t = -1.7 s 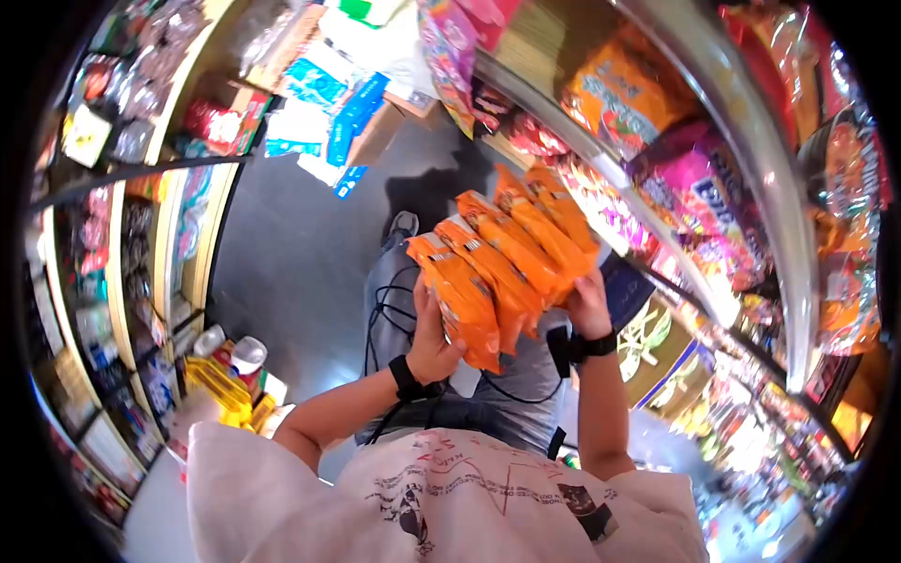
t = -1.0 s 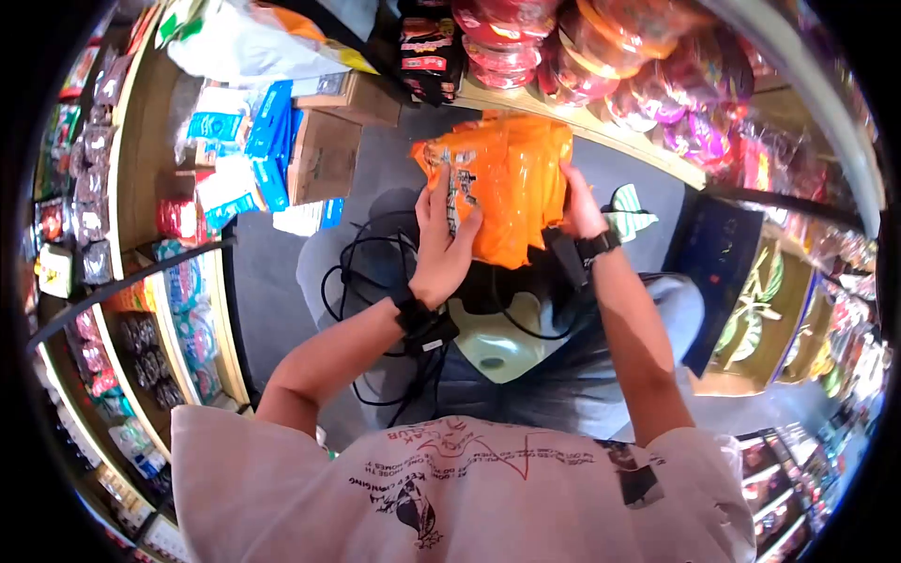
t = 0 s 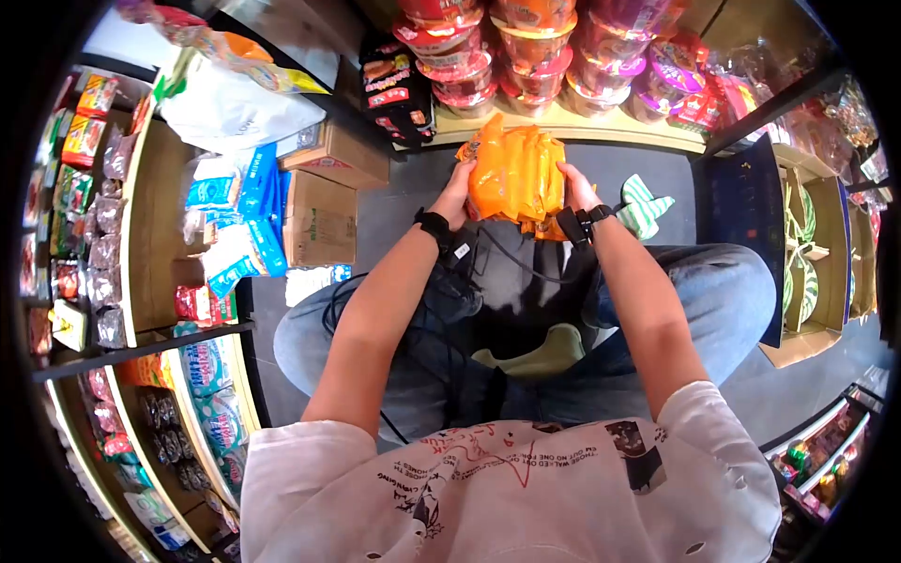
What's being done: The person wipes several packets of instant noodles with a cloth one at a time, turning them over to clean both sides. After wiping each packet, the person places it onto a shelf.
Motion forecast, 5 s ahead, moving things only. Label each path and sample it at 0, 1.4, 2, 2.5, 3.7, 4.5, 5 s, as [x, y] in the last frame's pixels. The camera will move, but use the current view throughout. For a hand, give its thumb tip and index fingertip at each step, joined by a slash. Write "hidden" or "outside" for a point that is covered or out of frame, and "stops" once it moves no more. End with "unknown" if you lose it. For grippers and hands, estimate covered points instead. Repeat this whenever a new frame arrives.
green and white striped cloth: [642, 208] [642, 208] [642, 208] [643, 203] [654, 159] [546, 128] [517, 87]
bunch of orange noodle packets: [515, 175] [490, 190] [512, 201] stops
orange noodle packet: [553, 179] [525, 197] [525, 197] [539, 207] [577, 193] [482, 128] [489, 116]
orange noodle packet: [487, 172] [453, 186] [469, 203] stops
orange noodle packet: [504, 172] [485, 201] stops
left hand: [468, 156]/[487, 160] [455, 151]/[475, 168] [477, 134]/[482, 146] [590, 185]/[586, 189] [612, 165]/[609, 159] [376, 92]/[408, 77] [460, 111]/[465, 86]
right hand: [557, 158]/[537, 162] [591, 100]/[590, 105] [676, 142]/[667, 150] [650, 199]/[646, 207] [665, 145]/[655, 146] [535, 102]/[509, 95] [517, 72]/[515, 66]

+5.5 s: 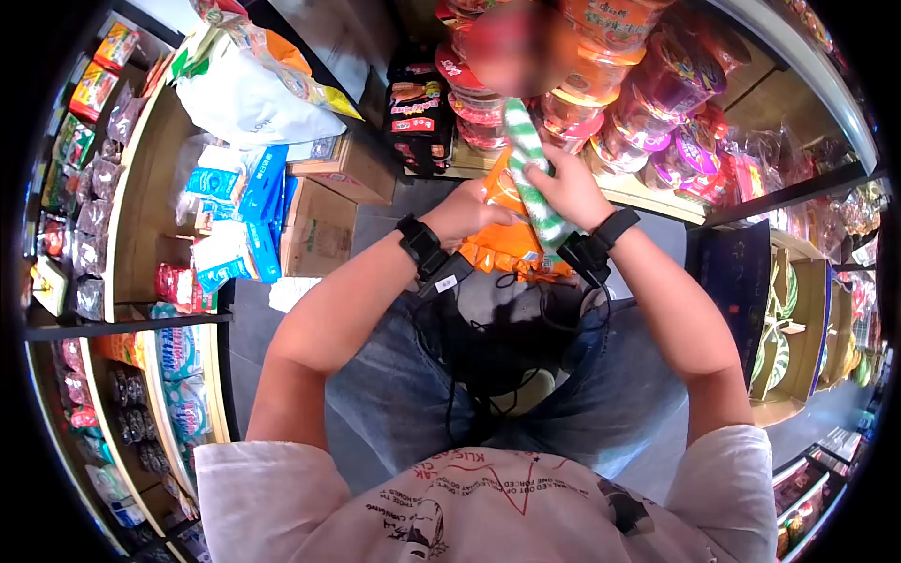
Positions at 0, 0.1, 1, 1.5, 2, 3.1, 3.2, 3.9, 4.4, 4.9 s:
green and white striped cloth: [532, 172] [553, 185] [531, 165] [512, 160] [577, 109] [540, 127] [509, 144] [593, 175] [544, 142] [534, 148]
orange noodle packet: [507, 197] [512, 196] [482, 179] [480, 182] [499, 164] [495, 161] [479, 163] [508, 167] [507, 145] [485, 188]
left hand: [517, 215]/[526, 194] [511, 213]/[520, 189] [490, 185]/[495, 163] [487, 176]/[496, 163] [495, 171]/[498, 147] [486, 141]/[492, 127] [472, 133]/[482, 124] [452, 128]/[493, 138] [509, 158]/[505, 140] [512, 197]/[517, 156]
right hand: [530, 166]/[530, 150] [550, 168]/[551, 160] [567, 158]/[554, 145] [549, 159]/[542, 157] [590, 136]/[603, 111] [553, 151]/[541, 120] [533, 181]/[508, 145] [575, 126]/[553, 124] [516, 174]/[534, 128] [535, 188]/[515, 144]

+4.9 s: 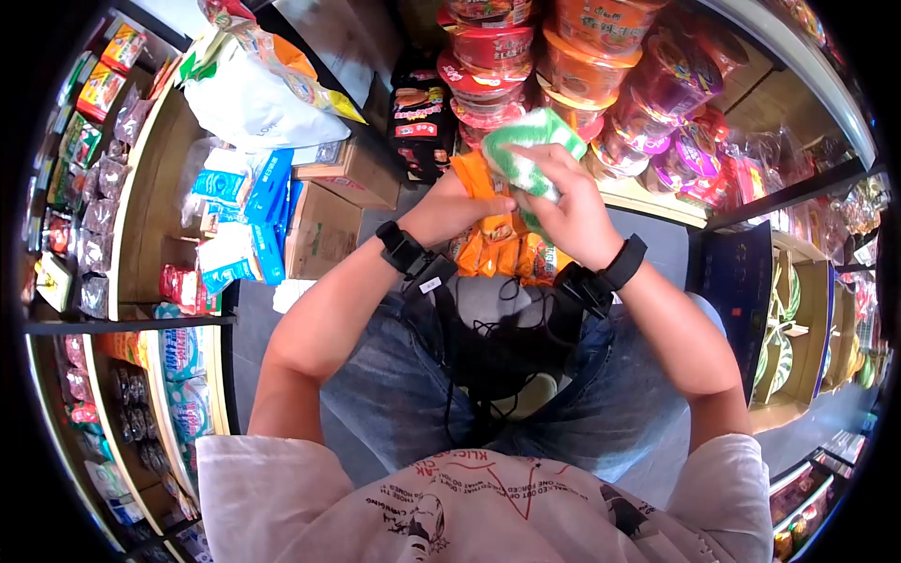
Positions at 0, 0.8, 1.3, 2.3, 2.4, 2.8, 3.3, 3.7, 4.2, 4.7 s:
green and white striped cloth: [532, 149] [520, 172] [543, 129] [542, 231] [533, 218] [512, 214] [454, 254] [436, 245] [517, 217] [519, 220]
orange noodle packet: [486, 190] [473, 147] [379, 118] [433, 202] [436, 202] [439, 200] [413, 253] stops
orange noodle packet: [472, 253] [472, 253] [472, 253] [472, 253] [472, 253] [472, 253] [472, 253] [472, 253] [465, 231] [468, 232]
left hand: [511, 197]/[516, 158] [476, 170]/[478, 140] [337, 141]/[342, 80] [419, 201]/[422, 174] [422, 203]/[425, 177] [425, 203]/[423, 187] [395, 251]/[402, 250] [401, 260]/[403, 262] [481, 257]/[463, 234] [478, 253]/[464, 227]
right hand: [534, 189]/[513, 145] [524, 219]/[502, 176] [536, 108]/[529, 69] [557, 217]/[557, 217] [547, 205]/[545, 202] [508, 206]/[504, 200] [451, 244]/[451, 243] [441, 236]/[442, 236] [528, 211]/[527, 211] [530, 213]/[528, 213]

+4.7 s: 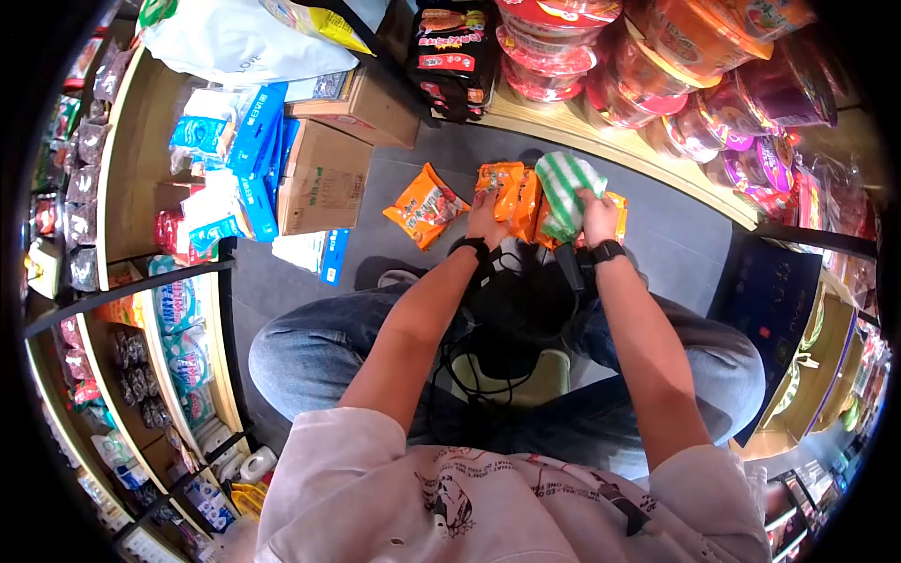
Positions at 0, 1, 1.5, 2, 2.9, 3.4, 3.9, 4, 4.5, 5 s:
green and white striped cloth: [566, 190] [481, 129] [442, 195] [526, 150] [434, 224] [542, 143] [542, 228] [542, 226] [511, 169] [453, 262]
orange noodle packet: [500, 190] outside [286, 363] [365, 329] [335, 245] [364, 297] [400, 274] [420, 249] [405, 229] [409, 293]
left hand: [508, 214]/[494, 181] [411, 195]/[438, 183] [401, 142]/[446, 144] [431, 168]/[467, 175] [369, 138]/[437, 136] [364, 145]/[424, 146] [370, 147]/[432, 149] [361, 142]/[426, 143] [362, 133]/[442, 170] [418, 216]/[441, 198]
right hand: [581, 185]/[578, 182] [489, 165]/[468, 142] [465, 244]/[434, 214] [528, 156]/[517, 131] [459, 292]/[415, 269] [569, 149]/[554, 122] [532, 189]/[518, 176] [529, 181]/[511, 175] [501, 217]/[505, 154] [509, 300]/[460, 292]

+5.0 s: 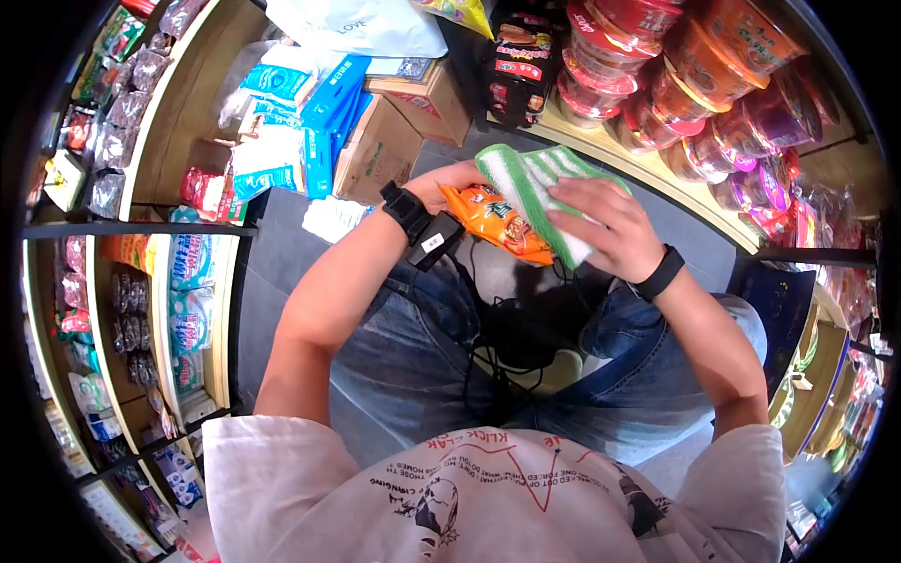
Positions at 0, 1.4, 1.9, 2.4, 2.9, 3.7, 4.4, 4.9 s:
green and white striped cloth: [546, 194] [575, 173] [600, 159] [625, 147] [602, 148] [537, 190] [587, 159] [561, 200]
orange noodle packet: [498, 222] [468, 203] [452, 194] stops
orange noodle packet: [545, 206] [545, 206] [545, 206] [555, 190] [541, 162] [495, 132] [544, 178] [527, 200]
left hand: [500, 174]/[517, 166] [460, 184]/[458, 173] [553, 212]/[546, 200] [571, 203]/[547, 190] [555, 162]/[556, 155] [484, 122]/[490, 111] [554, 185]/[558, 150] [543, 199]/[547, 165]
right hand: [581, 236]/[554, 213] [610, 189]/[584, 165] [617, 173]/[616, 157] [640, 163]/[640, 146] [612, 168]/[610, 148] [554, 226]/[534, 201] [585, 148]/[573, 146] [566, 176]/[554, 171]

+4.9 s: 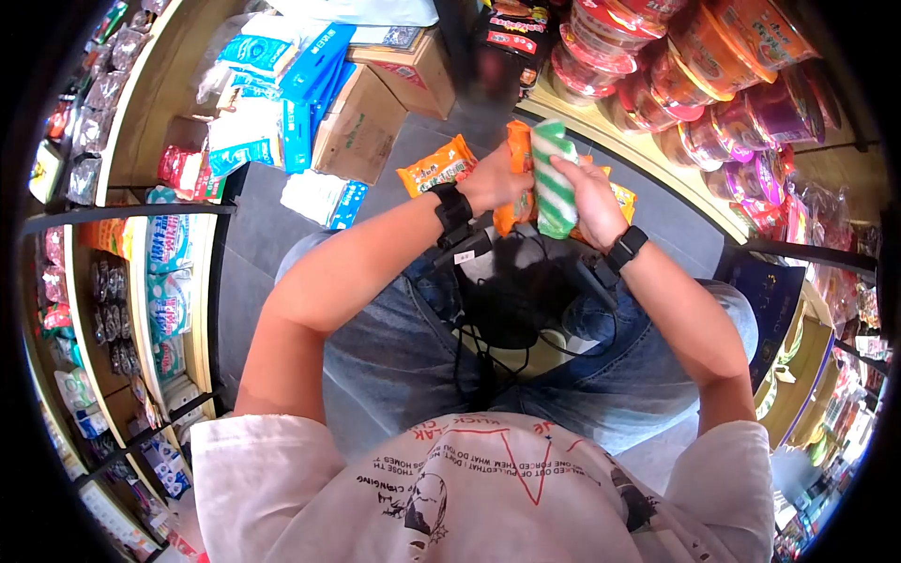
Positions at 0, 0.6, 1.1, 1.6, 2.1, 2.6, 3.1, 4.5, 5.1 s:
green and white striped cloth: [555, 177] [589, 154] [605, 191] [642, 108] [559, 112] [599, 105] [559, 137] [594, 142] [516, 153]
orange noodle packet: [517, 176] [557, 147] [564, 122] [541, 120] [541, 167] [535, 114] [522, 116] [546, 175] [471, 144]
left hand: [535, 176]/[540, 141] [550, 124]/[554, 111] [522, 100]/[524, 96] [528, 117]/[522, 99] [554, 172]/[560, 134] [525, 120]/[521, 84] [516, 102]/[529, 97] [561, 161]/[564, 130] [469, 122]/[471, 110]
right hand: [561, 152]/[548, 147] [575, 138]/[570, 118] [606, 120]/[594, 106] [650, 91]/[647, 83] [556, 159]/[548, 116] [601, 133]/[598, 109] [543, 193]/[534, 145] [582, 146]/[575, 137] [530, 119]/[512, 118]

